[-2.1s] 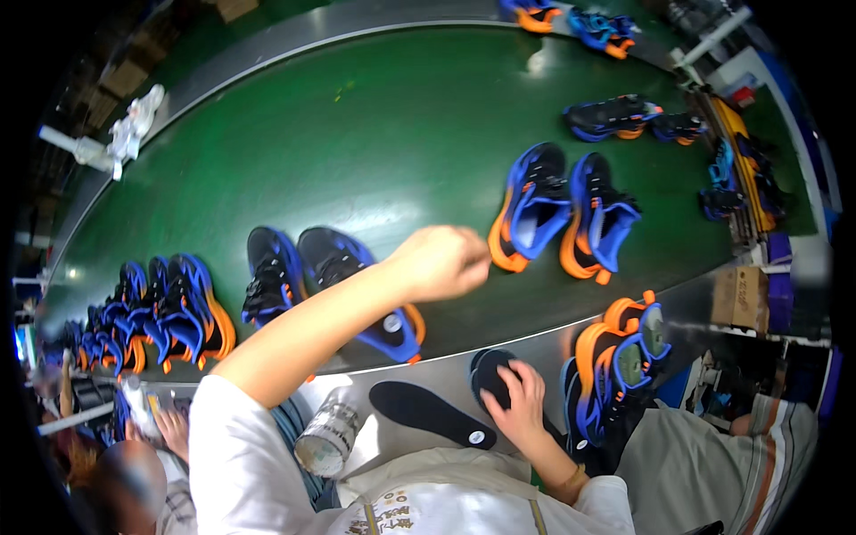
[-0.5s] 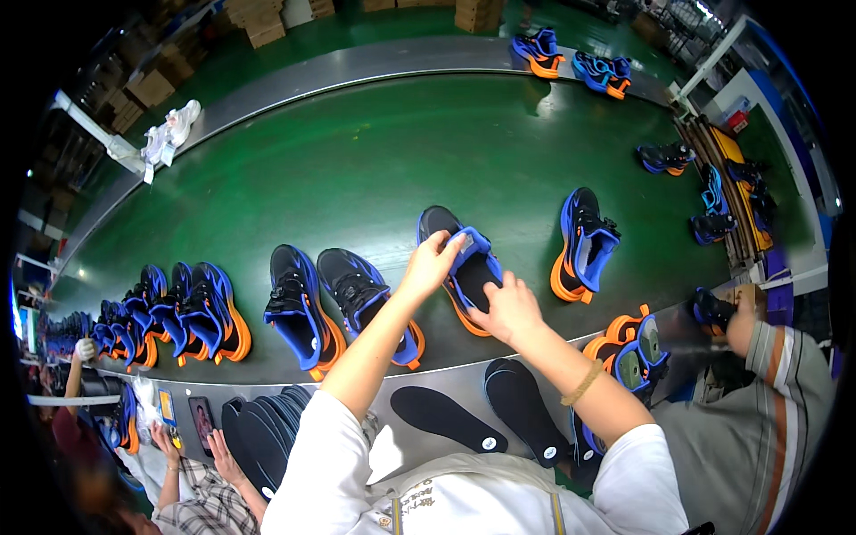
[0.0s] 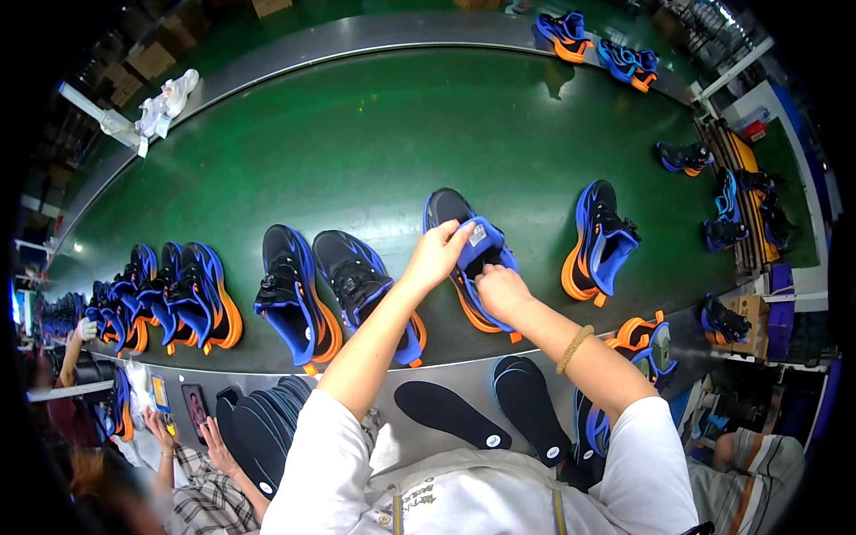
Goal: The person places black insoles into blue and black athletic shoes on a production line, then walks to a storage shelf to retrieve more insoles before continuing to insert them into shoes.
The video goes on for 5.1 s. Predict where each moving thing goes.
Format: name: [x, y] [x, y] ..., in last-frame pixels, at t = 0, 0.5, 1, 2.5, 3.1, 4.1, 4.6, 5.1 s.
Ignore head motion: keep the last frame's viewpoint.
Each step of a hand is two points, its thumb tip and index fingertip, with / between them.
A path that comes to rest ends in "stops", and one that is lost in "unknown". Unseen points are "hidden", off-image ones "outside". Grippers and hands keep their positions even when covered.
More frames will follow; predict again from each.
black and blue sneaker with orange heel: [598, 241] [598, 241] [598, 241] [586, 239] [530, 258] [531, 262] [537, 265] [537, 265]
black insole: [531, 405] [531, 405] [531, 405] [579, 382] [568, 300] [548, 265] [549, 271] [550, 272]
left hand: [470, 227]/[460, 244] [468, 225]/[456, 228] [478, 247]/[471, 228] [603, 218]/[602, 198] [555, 226]/[525, 233] [556, 229]/[531, 238] [560, 238]/[535, 248] [560, 237]/[538, 235]
right hand: [480, 287]/[483, 286] [489, 300]/[489, 292] [485, 319]/[493, 313] [588, 429]/[594, 412] [561, 288]/[567, 291] [545, 277]/[548, 277] [542, 285]/[551, 283] [546, 294]/[547, 289]

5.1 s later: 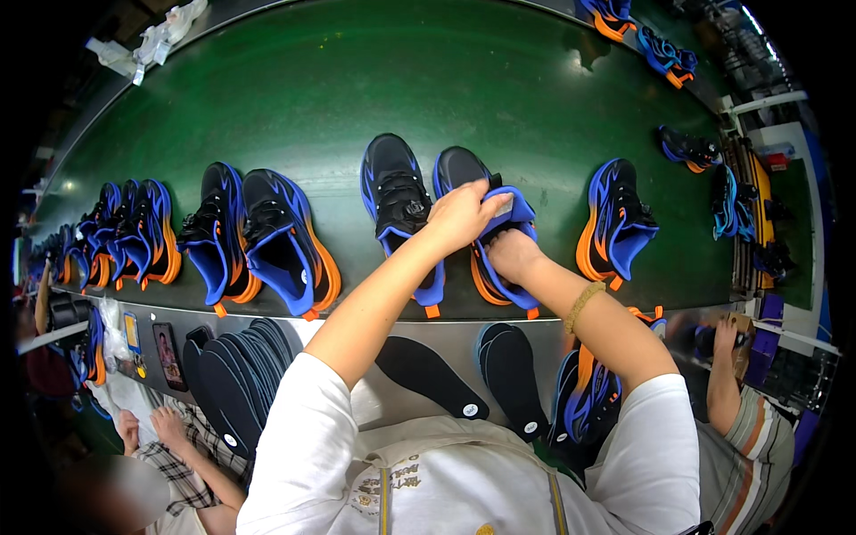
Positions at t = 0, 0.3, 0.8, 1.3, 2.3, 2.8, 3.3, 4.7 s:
black and blue sneaker with orange heel: [615, 222] [615, 222] [615, 222] [615, 222] [615, 222] [615, 222] [615, 222] [561, 221]
black insole: [498, 238] [499, 253] [511, 259] stops
black insole: hidden hidden hidden hidden hidden [580, 381] [558, 366] [653, 291]
black insole: [431, 377] [431, 377] [431, 377] [431, 377] [482, 383] [549, 370] hidden hidden
stack of black insoles: [511, 380] [511, 380] [511, 380] [527, 378] [513, 381] [595, 390] [613, 364] [613, 364]
left hand: [508, 199]/[486, 193] [498, 210]/[500, 185] [494, 258]/[500, 243] [495, 214]/[494, 187] [504, 201]/[496, 195] [517, 218]/[509, 228] [628, 231]/[623, 194] [575, 178]/[552, 189]
right hand: [492, 261]/[496, 256] [495, 292]/[510, 290] [511, 337]/[514, 325] [523, 391]/[557, 358] [499, 394]/[512, 369] [576, 398]/[576, 380] [557, 383]/[573, 367] [657, 335]/[661, 335]

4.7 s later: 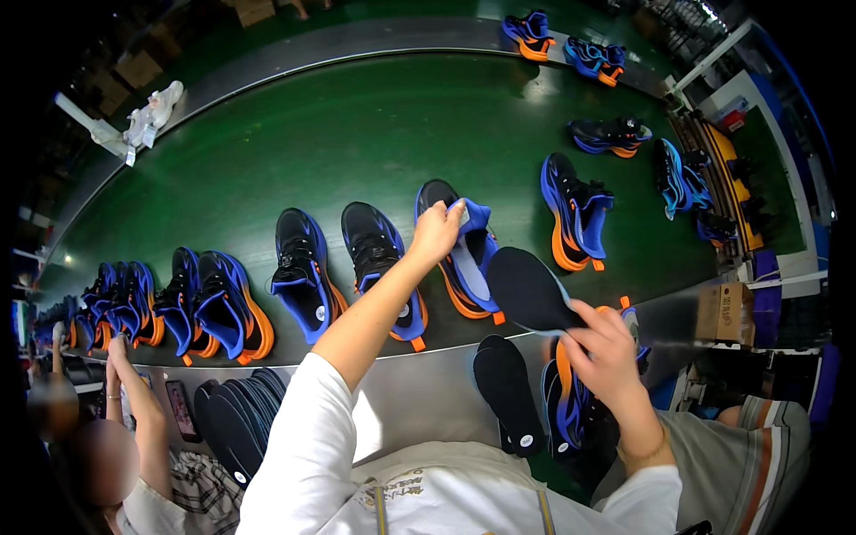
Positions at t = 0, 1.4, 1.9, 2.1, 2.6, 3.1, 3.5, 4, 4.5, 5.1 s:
black and blue sneaker with orange heel: [575, 211] [575, 211] [575, 211] [575, 211] [575, 211] [575, 211] [574, 213] [526, 236] [508, 238] [507, 237]
black insole: [531, 290] [475, 255] [472, 261] [477, 262] [481, 276] stops
black insole: [506, 388] [506, 388] [506, 388] [506, 388] [506, 388] [538, 370] [544, 371] [555, 374] [562, 285] [522, 248]
left hand: [462, 202]/[448, 219] [462, 209]/[448, 232] [462, 219]/[448, 205] [470, 228]/[455, 211] [455, 244]/[453, 239] [405, 172]/[410, 180] [600, 210]/[588, 184] [529, 192]/[506, 192] [514, 200]/[492, 212] [517, 198]/[499, 206]
right hand: [569, 339]/[574, 337] [474, 280]/[476, 277] [477, 304]/[494, 300] [472, 317]/[495, 313] [487, 331]/[491, 315] [532, 414]/[544, 385] [544, 420]/[557, 394] [565, 410]/[569, 397] [563, 279]/[564, 284] [529, 275]/[538, 269]

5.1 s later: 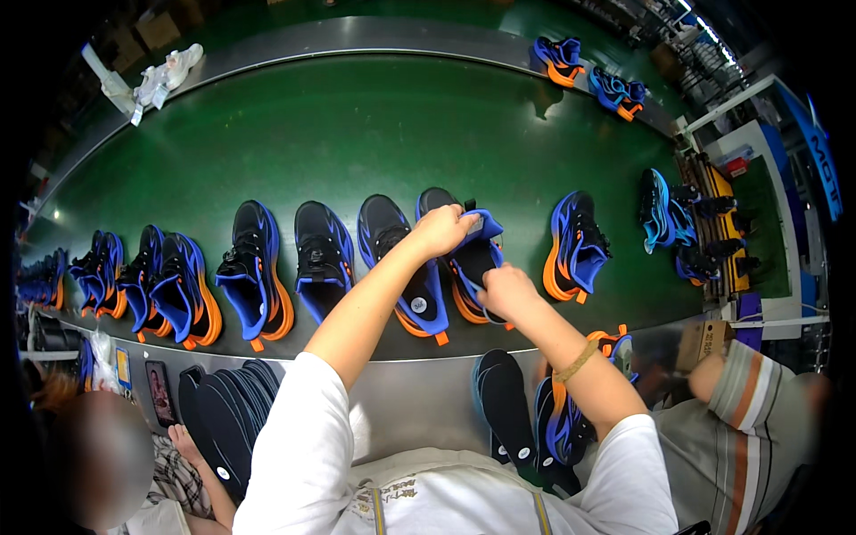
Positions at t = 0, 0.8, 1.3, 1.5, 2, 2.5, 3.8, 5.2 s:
black and blue sneaker with orange heel: [464, 254] [465, 261] [464, 258] [461, 257] [466, 259] [464, 249] [451, 254] [441, 257]
black and blue sneaker with orange heel: [575, 246] [575, 246] [575, 246] [575, 246] [575, 246] [575, 246] [575, 246] [556, 248]
black insole: [476, 267] [472, 265] [477, 278] [473, 282] [473, 282] hidden [476, 311] [456, 274]
black insole: [507, 401] [507, 401] [507, 401] [507, 401] [507, 401] hidden hidden [527, 396]
left hand: [477, 215]/[459, 221] [474, 221]/[455, 233] [474, 240]/[467, 216] [466, 243]/[461, 221] [463, 253]/[458, 246] [526, 287]/[516, 289] [456, 294]/[456, 290] [579, 232]/[565, 222]
right hand: [481, 297]/[493, 291] [474, 290]/[479, 289] [477, 310]/[489, 309] [488, 314]/[489, 301] [496, 337]/[499, 319] [500, 328]/[510, 315] [486, 349]/[501, 330] [524, 438]/[543, 412]

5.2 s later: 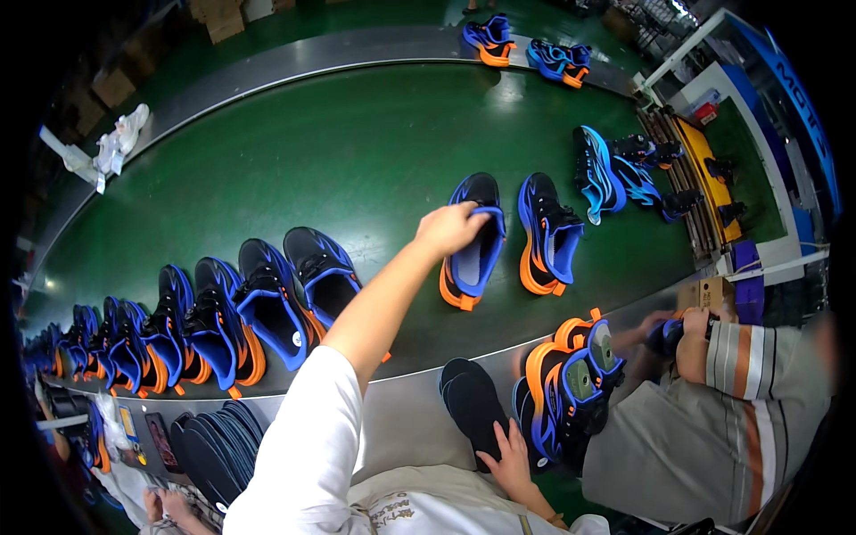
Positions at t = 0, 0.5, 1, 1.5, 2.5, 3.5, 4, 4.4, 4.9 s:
black and blue sneaker with orange heel: [472, 241] [465, 244] [467, 254] [429, 277] [426, 274] [428, 276] [428, 280] [438, 276] [430, 273]
black insole: [477, 408] [474, 407] [486, 411] [547, 349] [443, 282] [445, 289] [452, 294] stops
black insole: hidden hidden hidden [495, 405] [495, 405] [495, 405] [495, 405] [517, 389] [514, 387]
left hand: [486, 217]/[472, 209] [460, 187]/[444, 211] [484, 226]/[463, 202] [442, 239]/[416, 250] [442, 244]/[426, 252] [426, 237]/[407, 220] [431, 276]/[413, 257] [410, 242]/[406, 228] [555, 229]/[552, 202]
right hand: [481, 455]/[497, 425] [478, 451]/[493, 421] [495, 460]/[512, 424] [560, 405]/[569, 393] [464, 301]/[464, 296] [464, 323]/[470, 315] [481, 356]/[483, 344] [493, 380]/[495, 358] [515, 435]/[533, 408]

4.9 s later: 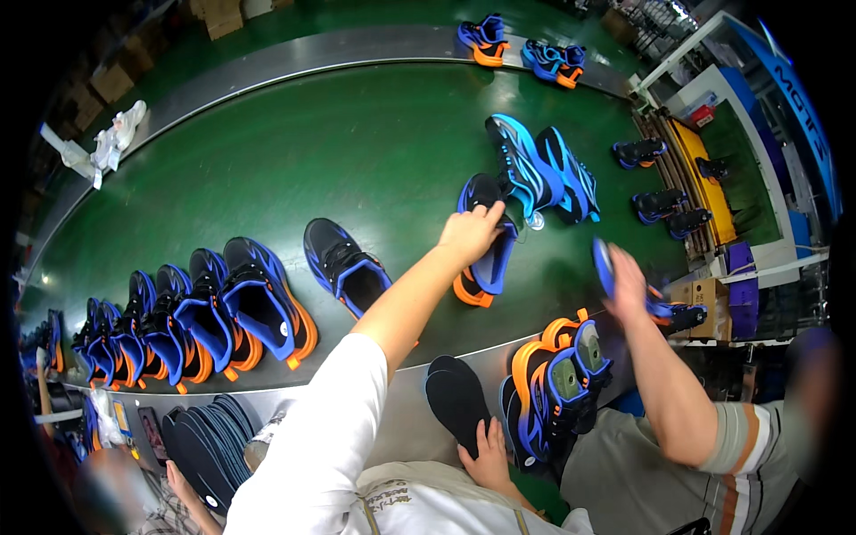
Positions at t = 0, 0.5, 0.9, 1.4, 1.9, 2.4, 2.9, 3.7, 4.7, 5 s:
black and blue sneaker with orange heel: [484, 241] [424, 271] [422, 269] [417, 271] [416, 269] [414, 270] [420, 273] [425, 277] [422, 277] [418, 282]
black insole: [459, 399] [520, 384] [436, 292] [429, 290] [429, 282] [426, 276] [431, 282] [444, 298] hidden hidden
left hand: [500, 232]/[498, 203] [429, 235]/[411, 234] [425, 236]/[416, 230] [422, 242]/[416, 238] [409, 230]/[389, 247] [407, 237]/[388, 259] [411, 243]/[390, 262] [426, 281]/[416, 262] [444, 325]/[443, 323] [434, 316]/[434, 314]
right hand: [461, 449]/[482, 422] [525, 389]/[524, 387] [447, 298]/[448, 301] [439, 284]/[441, 287] [447, 307]/[454, 300] [431, 292]/[434, 289] [443, 307]/[446, 303] [479, 348]/[480, 338] [477, 348]/[479, 334] [473, 358]/[475, 341]

